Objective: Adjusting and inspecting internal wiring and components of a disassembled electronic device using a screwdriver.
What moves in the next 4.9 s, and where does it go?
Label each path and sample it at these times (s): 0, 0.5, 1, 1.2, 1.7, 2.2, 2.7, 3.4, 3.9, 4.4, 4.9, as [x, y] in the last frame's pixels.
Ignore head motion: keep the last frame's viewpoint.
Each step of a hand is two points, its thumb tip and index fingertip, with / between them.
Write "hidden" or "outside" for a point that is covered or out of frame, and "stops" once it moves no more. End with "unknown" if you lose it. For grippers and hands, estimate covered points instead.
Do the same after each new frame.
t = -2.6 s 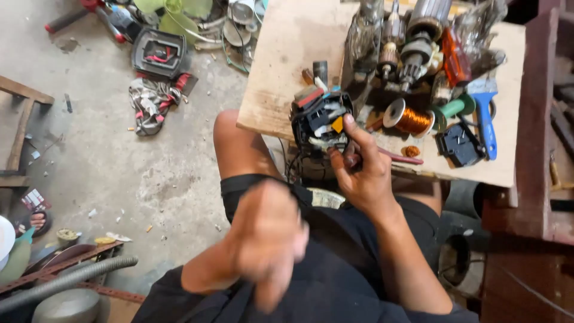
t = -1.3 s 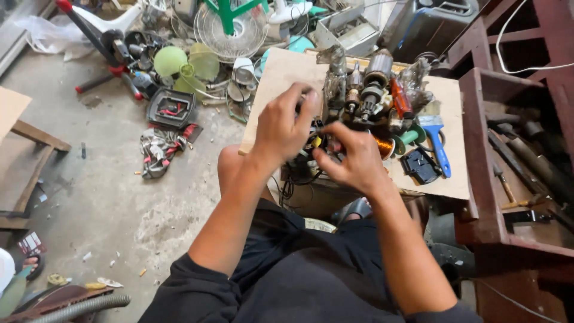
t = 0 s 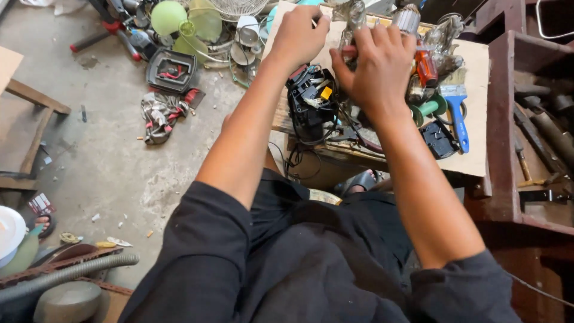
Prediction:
black switch housing with wiring and yellow capacitor: [312, 97] [312, 97] [313, 120] [316, 116] [312, 104] [319, 106] [321, 108] [323, 103] [323, 104] [323, 98] [337, 99]
red-handled screwdriver: [350, 51] [340, 157] [349, 151] [358, 150] [357, 139] [354, 139] [356, 140] [356, 137] [354, 137] [360, 139] [384, 117]
left hand: [324, 17]/[314, 34] [284, 51]/[304, 58] [302, 108]/[302, 87] [307, 107]/[303, 80] [312, 85]/[324, 69] [325, 94]/[312, 77] [322, 86]/[328, 84] [314, 70]/[326, 75] [314, 72]/[325, 78] [313, 63]/[329, 71] [322, 65]/[341, 73]
right hand: [334, 48]/[360, 50] [329, 133]/[328, 116] [328, 130]/[340, 131] [333, 136]/[344, 118] [331, 122]/[341, 130] [338, 127]/[349, 141] [341, 131]/[347, 140] [337, 121]/[342, 133] [339, 120]/[344, 134] [336, 128]/[347, 126] [423, 115]/[399, 135]

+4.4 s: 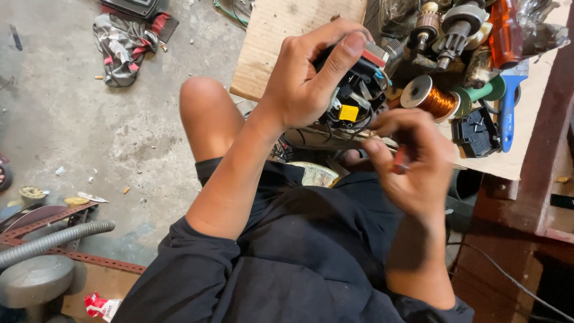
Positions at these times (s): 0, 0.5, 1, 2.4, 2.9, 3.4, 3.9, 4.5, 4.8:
black switch housing with wiring and yellow capacitor: [353, 88] [373, 89] [375, 83] [335, 69] [337, 55] [340, 63] [349, 66] [356, 67] [358, 68]
red-handled screwdriver: [400, 160] [470, 165] [459, 161] [401, 133] [394, 133] [387, 140] [415, 148] [447, 136] [449, 141]
left hand: [358, 45]/[373, 48] [371, 45]/[391, 53] [368, 41]/[387, 47] [319, 76]/[312, 18] [315, 69]/[311, 6] [300, 69]/[318, 11] [305, 69]/[330, 15] [317, 77]/[337, 21] [326, 82]/[340, 21]
right hand: [368, 138]/[381, 133] outside/[483, 192] [544, 185]/[453, 177] [367, 110]/[382, 82] [366, 109]/[376, 79] [354, 111]/[369, 95] [396, 104]/[402, 102] [434, 85]/[440, 70] [431, 97]/[438, 92]

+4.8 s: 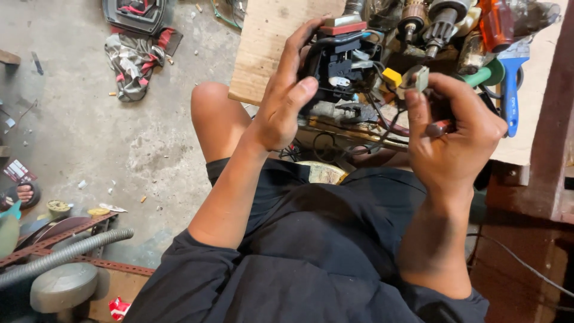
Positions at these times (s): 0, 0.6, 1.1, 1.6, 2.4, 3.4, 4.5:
black switch housing with wiring and yellow capacitor: [341, 65] [345, 66] [342, 69] [331, 93] [340, 97] [336, 77] [334, 66]
red-handled screwdriver: [438, 128] [436, 135] [365, 157] [405, 129] [414, 120] [399, 120] [393, 107]
left hand: [310, 80]/[320, 21] [315, 80]/[321, 21] [329, 88]/[326, 21] [325, 107]/[318, 47] [335, 112]/[337, 54] [331, 91]/[325, 31] [320, 76]/[321, 24]
right hand: [415, 86]/[423, 81] [418, 96]/[430, 84] [345, 122]/[347, 103] [386, 84]/[374, 65] [387, 84]/[392, 86] [391, 83]/[388, 67] [369, 63]/[379, 50]

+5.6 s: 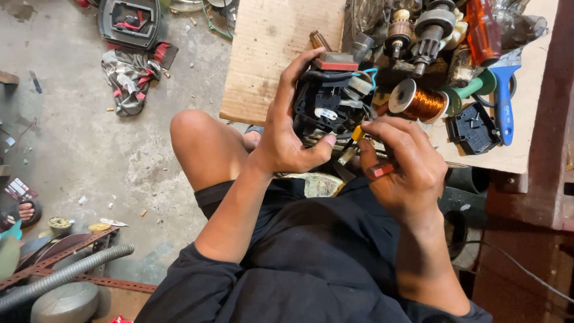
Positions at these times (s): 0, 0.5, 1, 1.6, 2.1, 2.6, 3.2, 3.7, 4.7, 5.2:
black switch housing with wiring and yellow capacitor: [330, 97] [336, 103] [337, 103] [331, 84] [325, 83] [311, 73] [318, 76] [346, 94] [346, 70] [350, 69]
red-handled screwdriver: [381, 170] [389, 160] [398, 159] [479, 149] [435, 151] [409, 136] [397, 120] [427, 99] [466, 122] [408, 142]
left hand: [331, 132]/[318, 55] [341, 133]/[323, 59] [342, 133]/[323, 59] [341, 99]/[325, 33] [346, 103]/[335, 47] [326, 95]/[322, 40] [335, 100]/[324, 38] [359, 123]/[363, 61] [348, 74]/[352, 40] [353, 73]/[349, 28]
right hand: [366, 137]/[371, 126] [355, 139]/[375, 131] [375, 140]/[381, 132] [488, 156]/[455, 126] [467, 183]/[461, 144] [428, 164]/[426, 130] [414, 139]/[410, 108] [452, 84]/[433, 74] [486, 128]/[493, 107] [426, 156]/[435, 141]

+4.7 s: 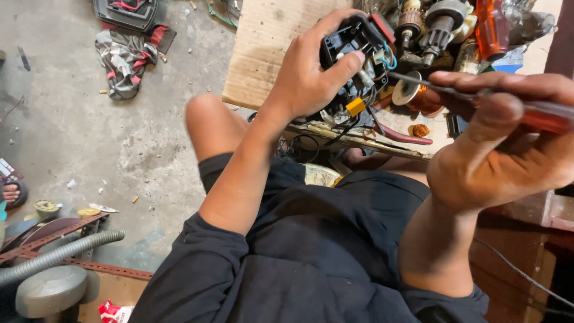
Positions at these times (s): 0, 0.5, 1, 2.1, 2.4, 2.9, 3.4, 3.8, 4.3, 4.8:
red-handled screwdriver: [484, 99] [421, 121] [338, 183] [322, 167] [314, 168] [316, 168] [310, 170] [311, 163] [311, 162] [354, 184]
black cable: [305, 146] [305, 146] [305, 146] [313, 150] [310, 148] [313, 154] [308, 150] [296, 151] [294, 152] [322, 161]
left hand: [360, 55]/[365, 21] [364, 55]/[362, 9] [270, 79]/[270, 69] [289, 134]/[280, 157] [281, 151]/[278, 141] [279, 157]/[283, 146] [287, 149]/[287, 138] [292, 147]/[282, 152] [269, 144]/[265, 148] [306, 149]/[300, 160]
right hand: [508, 102]/[512, 85] [440, 135]/[449, 121] [330, 175]/[322, 167] [324, 168]/[325, 165] [316, 168]/[320, 170] [319, 170]/[321, 172] [311, 167]/[319, 173] [310, 165]/[311, 155] [309, 164]/[311, 164] [344, 189]/[341, 184]

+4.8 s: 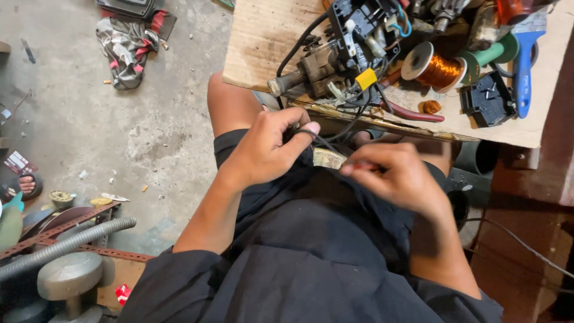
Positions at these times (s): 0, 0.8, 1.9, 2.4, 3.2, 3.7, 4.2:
red-handled screwdriver: [361, 167] [482, 152] [548, 159] [473, 154] [430, 109] [429, 116] [549, 152]
black cable: [327, 144] [357, 155] [337, 147] [348, 172] [339, 149] [338, 149] [380, 122]
left hand: [311, 132]/[305, 143] [339, 158]/[356, 151] [296, 156]/[307, 162] [317, 143]/[319, 115] [318, 119]/[318, 105] [352, 82]/[329, 27] [370, 78]/outside
right hand: [351, 172]/[348, 167] [464, 136]/[438, 146] [525, 142]/[521, 179] [455, 143]/[472, 174] [424, 95]/[435, 114] [409, 110]/[431, 106] outside/[553, 132]

